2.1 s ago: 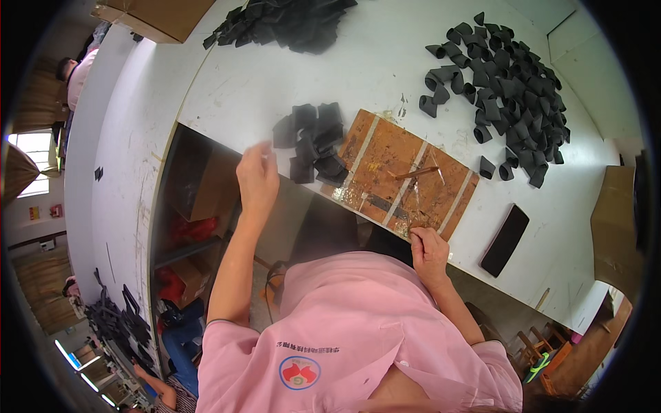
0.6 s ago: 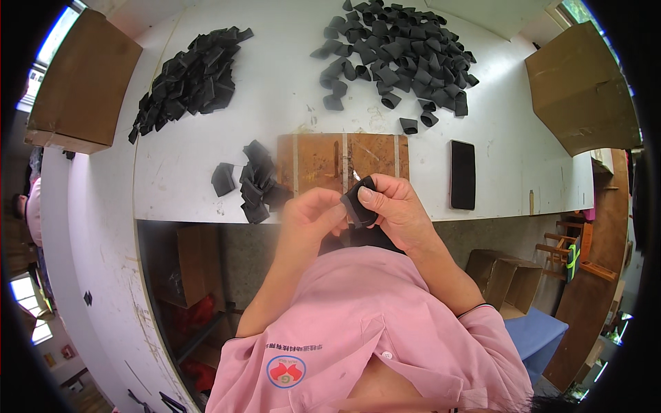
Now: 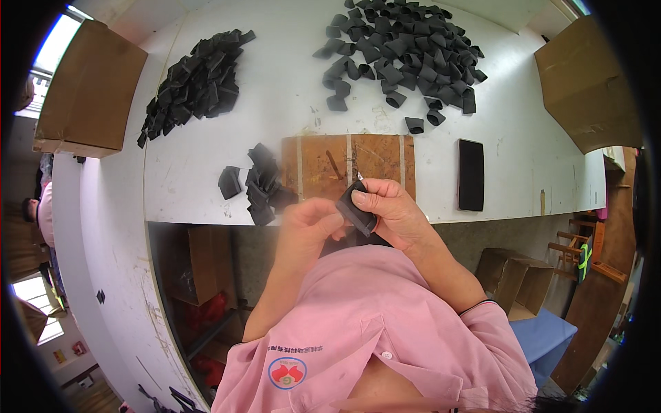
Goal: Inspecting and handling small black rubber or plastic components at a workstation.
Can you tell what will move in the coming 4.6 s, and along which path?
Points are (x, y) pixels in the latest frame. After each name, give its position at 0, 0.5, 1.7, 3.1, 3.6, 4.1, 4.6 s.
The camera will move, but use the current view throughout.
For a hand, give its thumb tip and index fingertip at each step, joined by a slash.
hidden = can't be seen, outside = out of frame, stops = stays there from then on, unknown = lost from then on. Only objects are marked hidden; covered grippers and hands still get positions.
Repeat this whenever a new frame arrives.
black fabric sleeve piece: (356, 209) (350, 203) (348, 201) (335, 185) (331, 173) (332, 167) (331, 161)
left hand: (339, 218)/(340, 212) (328, 210)/(331, 201) (325, 206)/(328, 202) (323, 186)/(317, 179) (303, 173)/(306, 154) (317, 165)/(311, 145) (316, 162)/(299, 128)
right hand: (356, 195)/(349, 200) (349, 193)/(344, 198) (347, 189)/(344, 197) (346, 178)/(349, 173) (343, 156)/(349, 176) (337, 146)/(345, 164) (331, 146)/(338, 155)

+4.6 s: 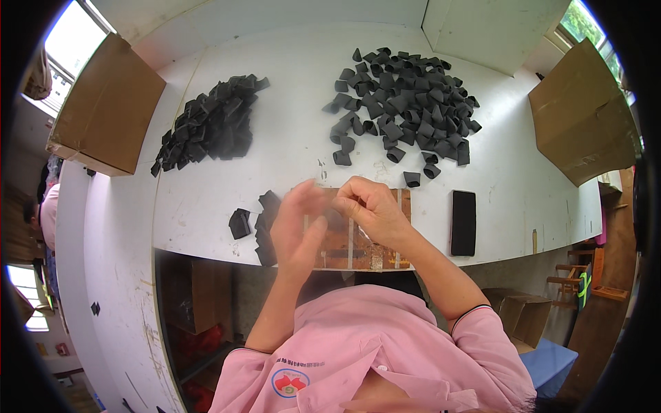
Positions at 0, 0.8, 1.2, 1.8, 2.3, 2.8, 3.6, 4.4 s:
black fabric sleeve piece: (240, 224) (240, 224) (240, 224) (232, 223) (331, 243) (354, 256) (359, 276) (342, 255)
left hand: (321, 216)/(309, 185) (310, 222)/(311, 213) (328, 222)/(324, 218) (238, 227)/(233, 228) (323, 257)/(328, 243) (333, 246)/(338, 246) (347, 260)/(349, 257) (329, 250)/(329, 249)
right hand: (336, 203)/(341, 209) (339, 226)/(342, 216) (342, 222)/(343, 216) (351, 239)/(346, 241) (351, 241)/(347, 236) (368, 248)/(364, 246) (365, 262)/(362, 267) (350, 252)/(351, 247)

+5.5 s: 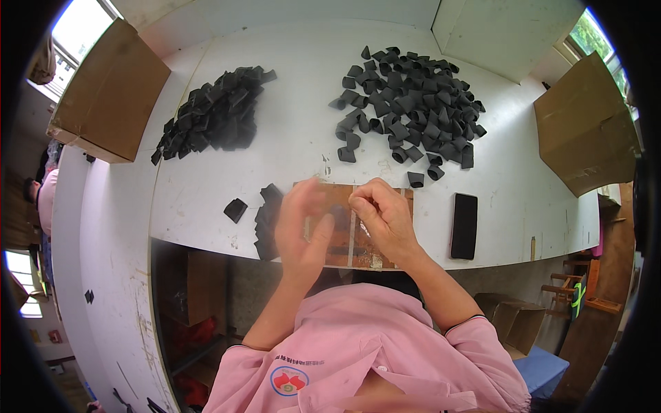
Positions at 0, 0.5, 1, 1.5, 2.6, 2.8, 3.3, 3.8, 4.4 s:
black fabric sleeve piece: (340, 215) (324, 214) (334, 216) (347, 196) (372, 156) stops
black fabric sleeve piece: (236, 210) (236, 210) (236, 210) (238, 208) (366, 232) (364, 231) (346, 233) (343, 243) (339, 214)
left hand: (326, 209)/(316, 184) (299, 213)/(304, 206) (313, 215)/(315, 212) (223, 207)/(216, 207) (356, 250)/(353, 235) (356, 247)/(355, 238) (340, 237)/(336, 232) (329, 237)/(326, 227) (327, 213)/(317, 191)
right hand: (349, 207)/(356, 202) (342, 221)/(349, 211) (342, 220)/(349, 215) (391, 173)/(384, 174) (375, 219)/(366, 226) (372, 218)/(364, 224) (352, 237)/(353, 229) (355, 237)/(352, 246) (349, 202)/(354, 203)

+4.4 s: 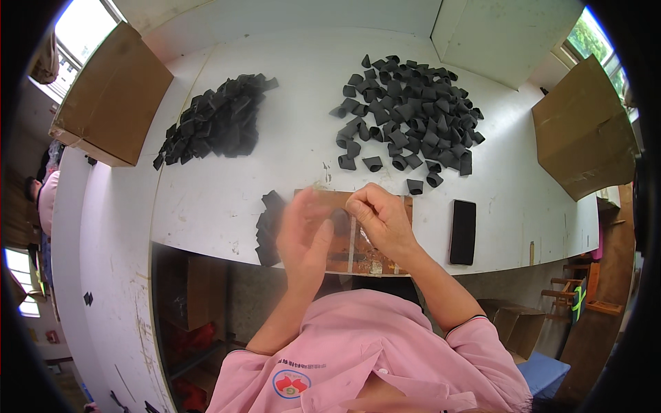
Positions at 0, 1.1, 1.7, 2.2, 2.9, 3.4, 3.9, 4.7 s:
black fabric sleeve piece: hidden hidden (266, 236) (290, 237) (352, 237) (364, 263) (357, 267) (340, 244)
left hand: (328, 219)/(318, 198) (342, 217)/(337, 211) (261, 237)/(254, 229) (263, 233)/(264, 234) (332, 245)/(338, 243) (348, 249)/(356, 249) (344, 256)/(346, 254) (336, 247)/(336, 245)
right hand: (350, 208)/(354, 209) (353, 219)/(355, 213) (371, 226)/(364, 237) (330, 253)/(329, 247) (363, 236)/(354, 230) (367, 248)/(356, 218) (358, 256)/(351, 226) (346, 249)/(349, 240)

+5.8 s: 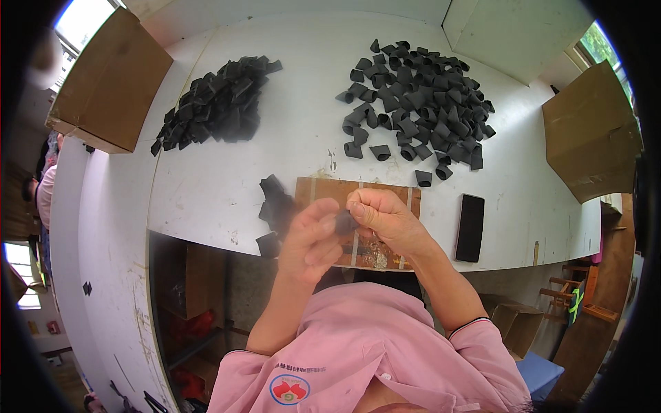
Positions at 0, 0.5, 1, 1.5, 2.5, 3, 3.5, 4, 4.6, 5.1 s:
black fabric sleeve piece: (345, 222) (344, 218) (352, 215) (349, 215) (334, 215) (350, 219) hidden hidden hidden hidden
black fabric sleeve piece: hidden hidden hidden hidden hidden hidden (249, 224) (302, 245) (341, 248) (346, 226)
left hand: (323, 219)/(332, 198) (338, 221)/(337, 206) (341, 210)/(339, 195) (331, 211)/(330, 207) (312, 215)/(314, 212) (349, 221)/(346, 213) (253, 226)/(241, 218) (293, 248)/(293, 243) (329, 243)/(331, 245) (343, 236)/(339, 231)
right hand: (352, 201)/(356, 220) (351, 201)/(354, 220) (357, 196)/(360, 195) (343, 229)/(357, 207) (349, 222)/(355, 207) (355, 226)/(357, 214) (405, 194)/(389, 202) (324, 266)/(329, 256) (356, 257)/(354, 247) (356, 235)/(356, 233)

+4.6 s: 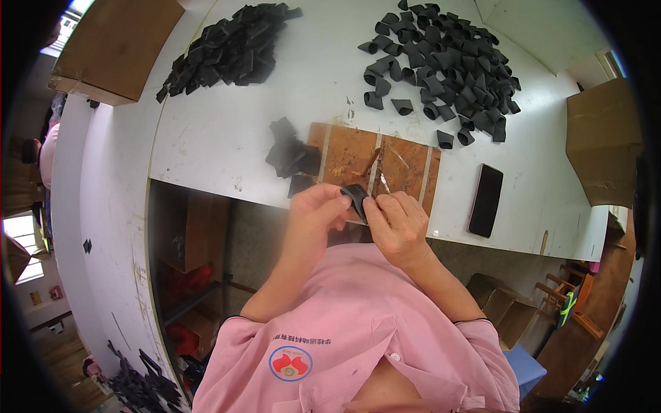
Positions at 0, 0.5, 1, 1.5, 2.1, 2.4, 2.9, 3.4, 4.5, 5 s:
black fabric sleeve piece: (356, 200) (364, 178) (369, 193) (380, 172) (364, 161) (366, 153) (369, 161) (369, 160) (365, 153) (359, 160)
left hand: (344, 194)/(346, 197) (359, 188)/(356, 183) (342, 174)/(346, 162) (360, 172)/(365, 170) (331, 159)/(355, 132) (337, 138)/(356, 124) (348, 145)/(362, 132) (353, 153)/(349, 128) (348, 156)/(349, 148) (356, 165)/(357, 155)
right hand: (372, 212)/(371, 201) (374, 189)/(374, 187) (393, 173)/(387, 197) (400, 156)/(395, 181) (382, 136)/(378, 161) (383, 130)/(376, 152) (379, 136)/(377, 160) (373, 145)/(372, 164) (375, 165)/(385, 156) (377, 168)/(384, 159)

